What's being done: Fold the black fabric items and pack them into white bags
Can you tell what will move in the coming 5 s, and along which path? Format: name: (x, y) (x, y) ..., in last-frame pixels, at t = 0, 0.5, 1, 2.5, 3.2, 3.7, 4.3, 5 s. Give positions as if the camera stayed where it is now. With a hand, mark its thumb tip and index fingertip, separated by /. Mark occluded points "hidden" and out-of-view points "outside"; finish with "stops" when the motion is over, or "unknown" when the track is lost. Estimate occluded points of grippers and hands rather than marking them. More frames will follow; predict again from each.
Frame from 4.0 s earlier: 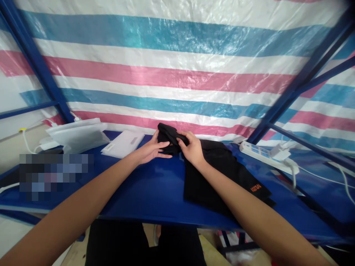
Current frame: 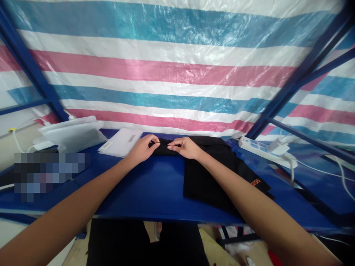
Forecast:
black fabric garment: (165, 147) (166, 145) (168, 147) (166, 146) (164, 140) (174, 137) (172, 129) (162, 141)
white translucent bag: (121, 142) (121, 142) (121, 142) (121, 142) (121, 142) (122, 142) (136, 136) (154, 132)
left hand: (160, 143)/(159, 144) (162, 152)/(165, 146) (162, 150)/(162, 148) (158, 151)/(160, 141) (148, 142)/(153, 130) (135, 140)/(133, 141) (142, 137)/(141, 131) (155, 150)/(159, 131)
right hand: (169, 148)/(167, 147) (169, 142)/(167, 141) (168, 150)/(164, 144) (168, 150)/(165, 141) (169, 146)/(167, 136) (176, 142)/(176, 132) (176, 137)/(178, 126) (165, 151)/(158, 150)

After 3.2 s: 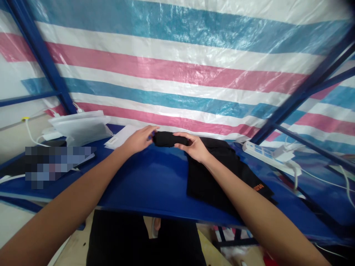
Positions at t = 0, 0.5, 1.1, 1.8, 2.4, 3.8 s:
black fabric garment: (170, 139) (179, 136) (179, 129) (168, 140) (170, 138) (172, 141)
white translucent bag: (122, 137) (128, 138) (143, 133) (162, 130) (164, 133) (163, 143)
left hand: (154, 140)/(160, 129) (140, 137)/(138, 138) (147, 135)/(147, 128) (160, 148)/(166, 130) (162, 145)/(166, 127) (164, 143)/(171, 139)
right hand: (175, 145)/(174, 136) (181, 142)/(181, 132) (183, 136)/(184, 126) (170, 150)/(164, 149) (179, 147)/(166, 144) (171, 151)/(168, 143)

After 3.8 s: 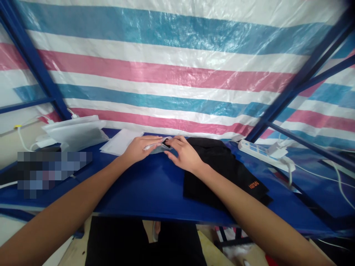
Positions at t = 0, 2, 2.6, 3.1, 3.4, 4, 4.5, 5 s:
white translucent bag: (157, 145) (162, 144) (95, 130) (87, 136) (102, 134) (98, 137) stops
black fabric garment: (219, 172) (219, 172) (219, 172) (219, 172) (219, 172) (219, 172) (219, 172) (211, 175)
left hand: (159, 145)/(165, 141) (145, 128)/(151, 132) (148, 146)/(150, 144) (155, 148)/(159, 145) (156, 147)/(161, 143) (149, 146)/(153, 142) (150, 145)/(154, 143) (148, 147)/(153, 144)
right hand: (166, 153)/(163, 145) (180, 134)/(181, 136) (118, 114)/(118, 116) (113, 123)/(111, 124) (120, 119)/(118, 120) (145, 133)/(145, 127) (190, 159)/(192, 147) (191, 152)/(183, 148)

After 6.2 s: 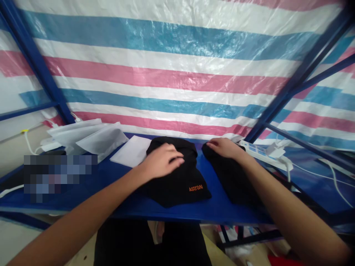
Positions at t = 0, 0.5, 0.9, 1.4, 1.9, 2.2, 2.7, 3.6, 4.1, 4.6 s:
black fabric garment: (175, 174) (185, 168) (180, 172) (181, 172) (180, 176) (176, 152) (181, 148) (179, 154) (189, 148) (184, 146)
pile of black fabric garments: (237, 174) (249, 172) stops
left hand: (182, 162)/(183, 157) (226, 196)/(232, 191) (165, 175)/(159, 184) (206, 238)/(198, 184) (176, 185)/(181, 174) (174, 142)/(173, 133) (172, 134)/(163, 131) (180, 162)/(183, 147) (179, 146)/(183, 145) (176, 137)/(178, 136)
right hand: (208, 145)/(208, 146) (202, 145)/(202, 134) (170, 144)/(170, 138) (177, 145)/(173, 143) (185, 133)/(183, 137) (183, 135)/(180, 140) (188, 135)/(187, 133) (188, 147)/(188, 140) (196, 143)/(194, 137) (190, 141)/(189, 135)

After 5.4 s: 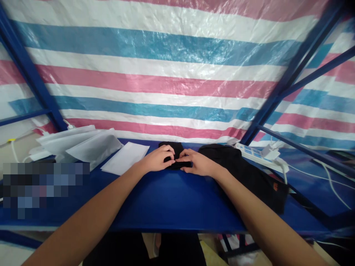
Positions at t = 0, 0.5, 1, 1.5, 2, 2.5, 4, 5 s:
left hand: (175, 162)/(174, 164) (172, 159)/(182, 151) (172, 149)/(176, 143) (173, 151)/(171, 154) (170, 150)/(164, 157) (170, 158)/(175, 157) (175, 156)/(175, 153) (174, 167)/(176, 153)
right hand: (182, 170)/(174, 163) (184, 156)/(180, 148) (183, 154)/(177, 149) (182, 153)/(177, 152) (179, 161)/(174, 152) (179, 158)/(179, 156) (179, 159)/(175, 149) (177, 157)/(176, 156)

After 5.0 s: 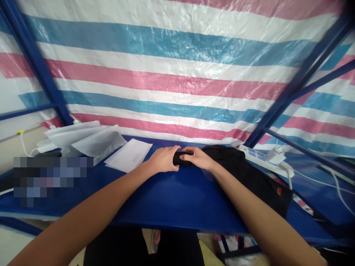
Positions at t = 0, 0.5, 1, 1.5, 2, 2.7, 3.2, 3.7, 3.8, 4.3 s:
black fabric garment: (180, 157) (180, 154) (179, 152) (177, 152) (187, 145) (184, 146) (181, 141) (180, 146) stops
white translucent bag: (129, 154) (129, 154) (129, 154) (129, 154) (132, 158) (133, 152) (150, 144) (162, 143) (162, 142) (168, 143)
left hand: (177, 166)/(179, 152) (174, 157)/(172, 152) (169, 154)/(171, 149) (169, 156)/(170, 150) (154, 147)/(143, 151) (144, 145)/(143, 145) (160, 141)/(154, 134) (162, 148)/(171, 132) (162, 149)/(172, 131) (173, 156)/(183, 134)
right hand: (181, 157)/(179, 156) (178, 156)/(178, 148) (181, 157)/(179, 146) (179, 159)/(180, 154) (188, 151)/(192, 147) (185, 152)/(189, 148) (188, 149)/(192, 143) (181, 153)/(182, 150) (182, 153)/(181, 151) (181, 155)/(175, 154)

